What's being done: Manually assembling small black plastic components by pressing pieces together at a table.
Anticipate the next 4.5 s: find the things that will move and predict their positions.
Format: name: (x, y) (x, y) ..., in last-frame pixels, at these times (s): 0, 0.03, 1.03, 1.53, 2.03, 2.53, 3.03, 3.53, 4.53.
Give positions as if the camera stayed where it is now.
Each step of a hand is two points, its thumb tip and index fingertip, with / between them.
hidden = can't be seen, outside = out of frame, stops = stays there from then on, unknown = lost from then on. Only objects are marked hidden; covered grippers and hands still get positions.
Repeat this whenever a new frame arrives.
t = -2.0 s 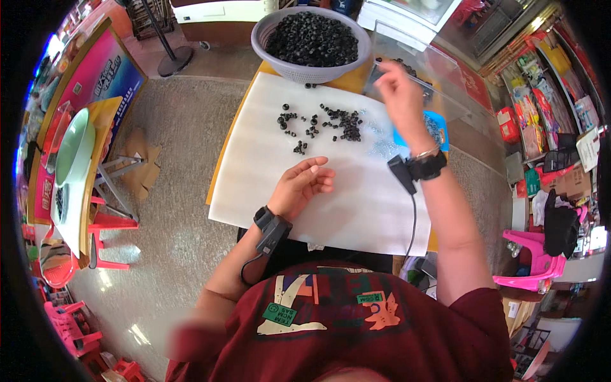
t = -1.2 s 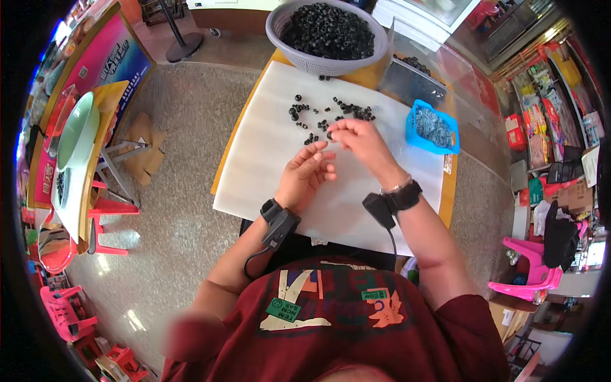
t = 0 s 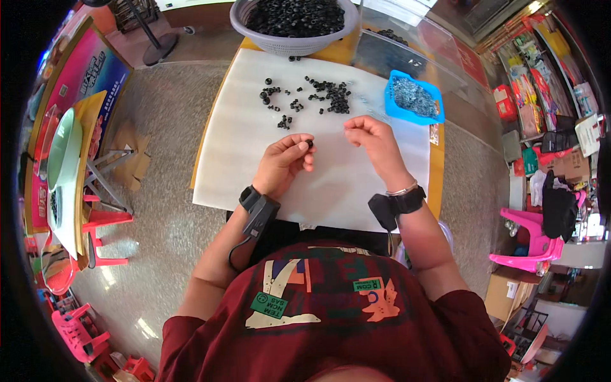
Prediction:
left hand: (300, 141)/(308, 137) (302, 143)/(310, 138) (303, 144)/(313, 140) (302, 142)/(310, 137) (302, 141)/(310, 135) (308, 146)/(316, 141) (311, 150)/(321, 149) (302, 141)/(313, 145) (304, 142)/(314, 135)
right hand: (350, 132)/(348, 128) (346, 134)/(344, 130) (321, 144)/(316, 140) (324, 111)/(323, 108) (314, 138)/(313, 134) (323, 147)/(322, 143) (318, 156)/(322, 152) (318, 152)/(323, 149) (348, 53)/(348, 48)

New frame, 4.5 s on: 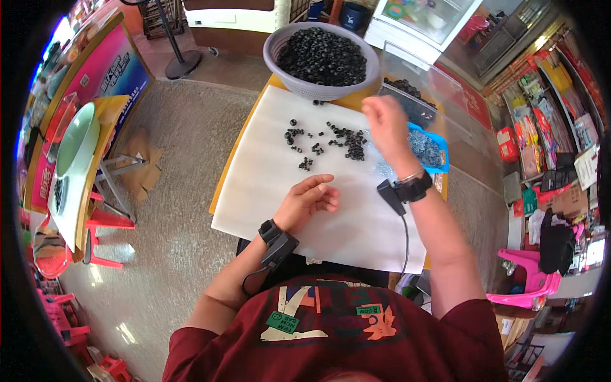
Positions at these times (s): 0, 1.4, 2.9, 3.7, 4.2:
right hand: (369, 106)/(369, 101) (326, 210)/(325, 191) (337, 189)/(333, 185) (336, 189)/(333, 188) (342, 177)/(343, 175)

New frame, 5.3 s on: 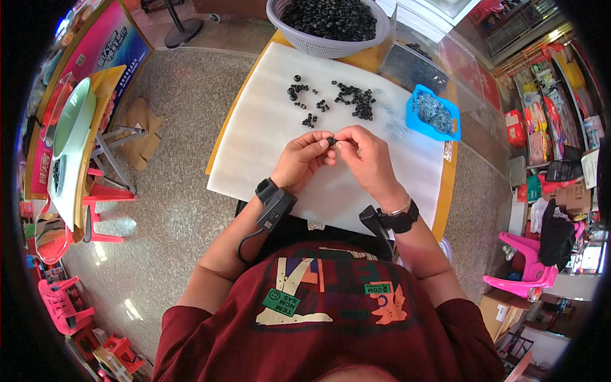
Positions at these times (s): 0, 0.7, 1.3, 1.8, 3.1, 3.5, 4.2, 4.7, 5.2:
black plastic cap: (330, 141) (334, 147) (337, 152) (339, 155) hidden hidden hidden hidden hidden
left hand: (324, 141)/(333, 137) (327, 144)/(337, 142) (333, 149)/(341, 150) (332, 151)/(341, 151) (326, 141)/(336, 138) (328, 143)/(338, 138) (318, 135)/(328, 129) (322, 141)/(329, 141) (323, 139)/(330, 142)
right hand: (344, 144)/(342, 138) (345, 149)/(343, 142) (342, 160)/(341, 154) (342, 160)/(340, 141) (377, 61)/(381, 53) (299, 96)/(303, 94) (331, 141)/(330, 132) (337, 143)/(338, 139) (337, 148)/(342, 145)

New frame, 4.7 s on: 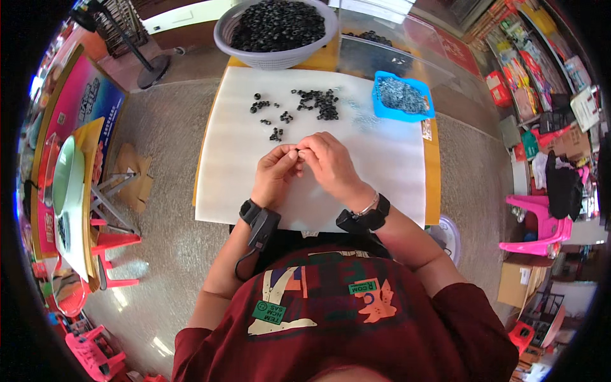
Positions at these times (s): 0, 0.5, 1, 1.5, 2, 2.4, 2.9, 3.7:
right hand: (306, 151)/(306, 147) (307, 156)/(310, 152) (308, 157)/(313, 153) (307, 157)/(311, 153) (306, 155)/(310, 151) (308, 150)/(313, 146) (306, 153)/(312, 150) (322, 134)/(323, 134)

